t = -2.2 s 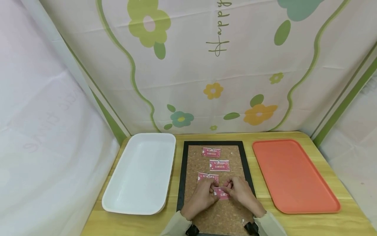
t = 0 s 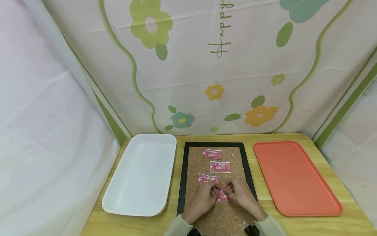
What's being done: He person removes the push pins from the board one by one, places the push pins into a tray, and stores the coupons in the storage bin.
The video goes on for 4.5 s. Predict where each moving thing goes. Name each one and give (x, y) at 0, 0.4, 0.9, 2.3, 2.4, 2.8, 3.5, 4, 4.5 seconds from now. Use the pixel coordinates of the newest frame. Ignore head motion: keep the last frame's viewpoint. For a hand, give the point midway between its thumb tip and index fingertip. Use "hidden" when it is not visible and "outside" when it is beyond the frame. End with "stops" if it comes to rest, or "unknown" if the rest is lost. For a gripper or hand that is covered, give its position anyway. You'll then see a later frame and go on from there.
pink coupon: (224, 195) (224, 196) (224, 193) (187, 162) (183, 159) (171, 153) (160, 153) (158, 160) (156, 161)
small metal push pin: (223, 190) (223, 190) (224, 186) (244, 175) (246, 174) (256, 173) (274, 174) (281, 177) (285, 180)
left hand: (220, 195) (220, 194) (220, 190) (180, 162) (176, 161) (163, 157) (152, 155) (150, 160) (149, 161)
right hand: (226, 194) (224, 194) (226, 188) (245, 178) (248, 177) (259, 176) (275, 176) (284, 179) (287, 181)

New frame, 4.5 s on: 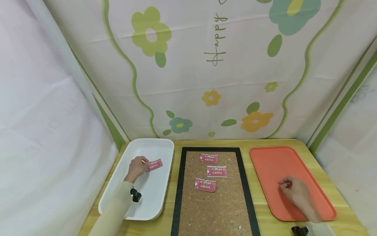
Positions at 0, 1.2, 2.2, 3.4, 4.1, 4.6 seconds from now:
left hand: (146, 165) (146, 159) (170, 156) (195, 164) (202, 173) (202, 174)
right hand: (282, 186) (276, 178) (250, 173) (232, 176) (222, 176) (217, 177)

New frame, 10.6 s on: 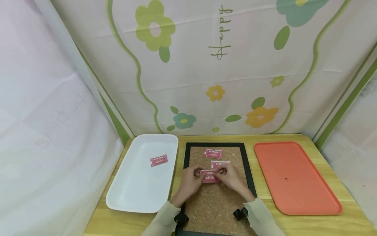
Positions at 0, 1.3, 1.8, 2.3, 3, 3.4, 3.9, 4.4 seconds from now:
pink coupon: (210, 176) (173, 152) (165, 154) (162, 158) (160, 164) stops
small metal push pin: (215, 173) (246, 172) (260, 174) (271, 177) (276, 181) (276, 181) hidden hidden
left hand: (206, 174) (165, 153) (157, 154) (154, 159) (154, 164) (154, 164) (154, 162) (169, 153)
right hand: (216, 175) (249, 174) (263, 177) (272, 180) (279, 183) (279, 183) (279, 180) (271, 174)

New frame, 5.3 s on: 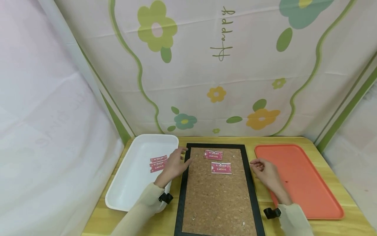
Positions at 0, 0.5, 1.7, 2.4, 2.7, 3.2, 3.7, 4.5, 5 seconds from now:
left hand: (190, 156) (202, 161) (211, 165) (214, 166) stops
right hand: (252, 166) (242, 167) (224, 168) (223, 169) (224, 168) (223, 167) stops

